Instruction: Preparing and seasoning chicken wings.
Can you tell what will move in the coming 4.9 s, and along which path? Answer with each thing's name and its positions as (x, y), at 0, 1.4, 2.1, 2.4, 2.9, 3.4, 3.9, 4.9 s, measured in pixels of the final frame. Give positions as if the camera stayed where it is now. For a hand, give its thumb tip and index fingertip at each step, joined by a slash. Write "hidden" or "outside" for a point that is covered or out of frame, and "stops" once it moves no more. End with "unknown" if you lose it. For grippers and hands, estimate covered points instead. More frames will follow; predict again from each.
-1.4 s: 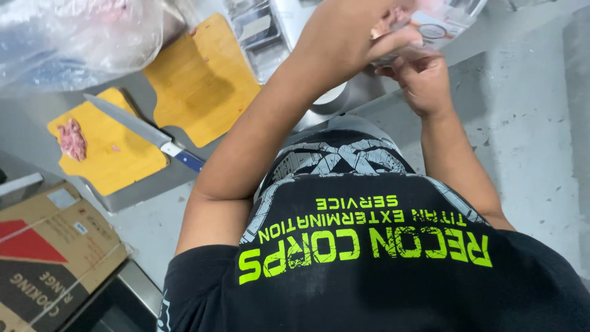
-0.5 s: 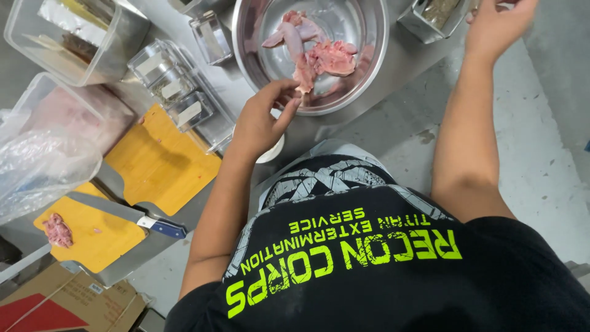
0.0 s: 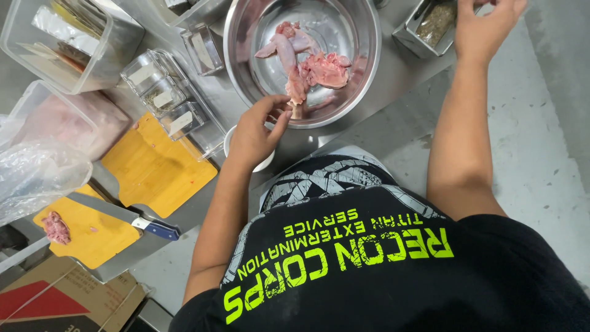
glass spice jar with white label: hidden (351, 19) (242, 173) (246, 177) (235, 164) (235, 151) (227, 160) (234, 145)
green flip-top shaker cap: hidden (367, 10) (247, 157) (249, 163) (237, 154) (230, 147) (221, 151) (213, 154)
left hand: (289, 114)/(287, 98) (247, 147)/(243, 133) (266, 169)/(240, 154) (261, 178)/(237, 162) (244, 176)/(204, 159) (227, 173)/(190, 161) (221, 168)/(165, 167) (218, 180)/(170, 162)

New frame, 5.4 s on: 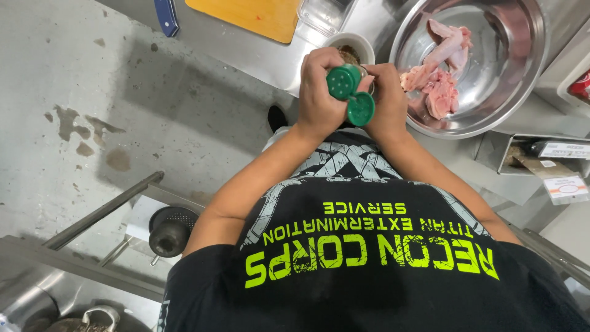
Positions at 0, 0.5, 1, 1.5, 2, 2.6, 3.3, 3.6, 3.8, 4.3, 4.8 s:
glass spice jar with white label: (361, 78) (388, 64) (382, 55) (377, 48) (370, 46) (372, 48) (370, 42) (367, 43) (370, 42) (372, 43) (363, 48)
green flip-top shaker cap: (343, 84) (290, 65) (287, 70) (284, 72) stops
left hand: (373, 82)/(343, 55) (311, 61)/(301, 43) (307, 63)/(305, 55) (302, 64)/(304, 58) (292, 59)/(302, 61) (292, 61)/(301, 61) (294, 62)/(302, 63) stops
right hand: (352, 85)/(364, 70) (387, 75)/(394, 51) (401, 52)/(390, 41) (401, 44)/(389, 34) (391, 40)/(380, 30) (393, 37)/(382, 29) (388, 38)/(375, 27) (385, 41)/(373, 31) (385, 41)/(372, 31) (392, 35)/(377, 26) (383, 36)/(371, 28)

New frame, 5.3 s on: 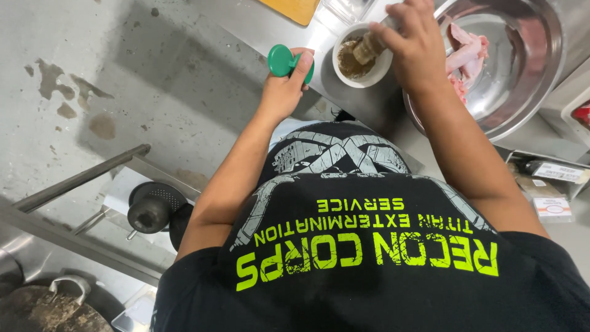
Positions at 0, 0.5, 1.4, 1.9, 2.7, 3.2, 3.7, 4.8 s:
glass spice jar with white label: (373, 44) (374, 45) (383, 45) (389, 40) (388, 44) stops
green flip-top shaker cap: (289, 63) (287, 63) (287, 63) (287, 63) (291, 62) (292, 63) (294, 63) (362, 41)
left hand: (308, 55)/(312, 56) (306, 55)/(312, 57) (307, 56)/(312, 57) (308, 56)/(312, 57) (310, 57)/(315, 58) (312, 57)/(317, 58) (314, 58)/(317, 59) (382, 58)/(365, 32)
right hand: (393, 34)/(383, 22) (393, 38)/(380, 27) (398, 37)/(391, 29) (398, 40)/(393, 29) (403, 36)/(396, 29) (407, 41)/(399, 31) (401, 44)/(392, 35) (402, 47)/(394, 35)

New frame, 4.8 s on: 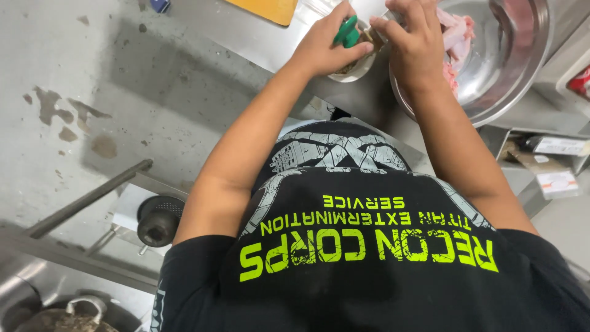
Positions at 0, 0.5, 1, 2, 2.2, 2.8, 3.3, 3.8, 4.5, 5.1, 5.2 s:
glass spice jar with white label: (378, 33) (390, 22) (394, 27) (400, 28) (397, 33) (401, 29) (401, 28) (402, 35) stops
green flip-top shaker cap: (348, 33) (347, 29) (350, 37) (353, 41) (353, 44) (354, 40) stops
left hand: (369, 48)/(350, 24) (368, 46)/(356, 25) (369, 52)/(356, 28) (372, 55)/(361, 30) (370, 57)/(359, 32) (370, 55)/(362, 29) stops
right hand: (388, 35)/(379, 24) (403, 49)/(431, 2) (412, 34)/outside (426, 29)/outside (430, 30)/outside (426, 33)/(428, 10) (433, 23)/(432, 4) (446, 19)/(437, 7) (441, 26)/outside (434, 28)/outside (409, 42)/(421, 12)

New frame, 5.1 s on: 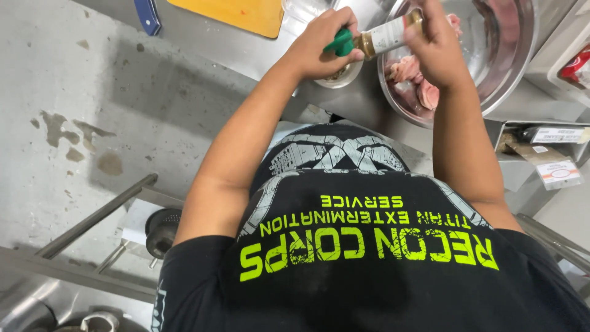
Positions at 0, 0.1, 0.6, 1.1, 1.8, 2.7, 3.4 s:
glass spice jar with white label: (389, 35) (393, 37) (398, 36) (400, 30) (396, 53) (419, 69) (440, 72)
green flip-top shaker cap: (341, 42) (343, 40) (313, 8) (343, 26) (368, 49) (416, 51) (446, 58)
left hand: (361, 57)/(350, 30) (363, 58)/(350, 29) outside/(334, 9) (364, 17)/(359, 18) (376, 62)/(389, 27) (410, 82)/(428, 41) (457, 98)/(479, 48)
right hand: (418, 26)/outside (396, 41)/(406, 11) (427, 33)/(411, 26) (428, 28)/(407, 18) (405, 58)/(400, 40) (434, 79)/(419, 50) (436, 82)/(416, 91)

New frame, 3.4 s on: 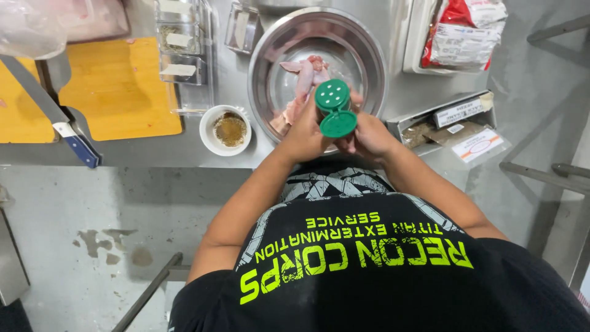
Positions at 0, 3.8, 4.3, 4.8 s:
glass spice jar with white label: (334, 108) (305, 50) (308, 49) (310, 56)
green flip-top shaker cap: (333, 97) (298, 45) (302, 45) (306, 49)
left hand: (347, 126)/(341, 86) (300, 69)/(289, 42) (304, 67)/(296, 42) (353, 60)/(352, 33)

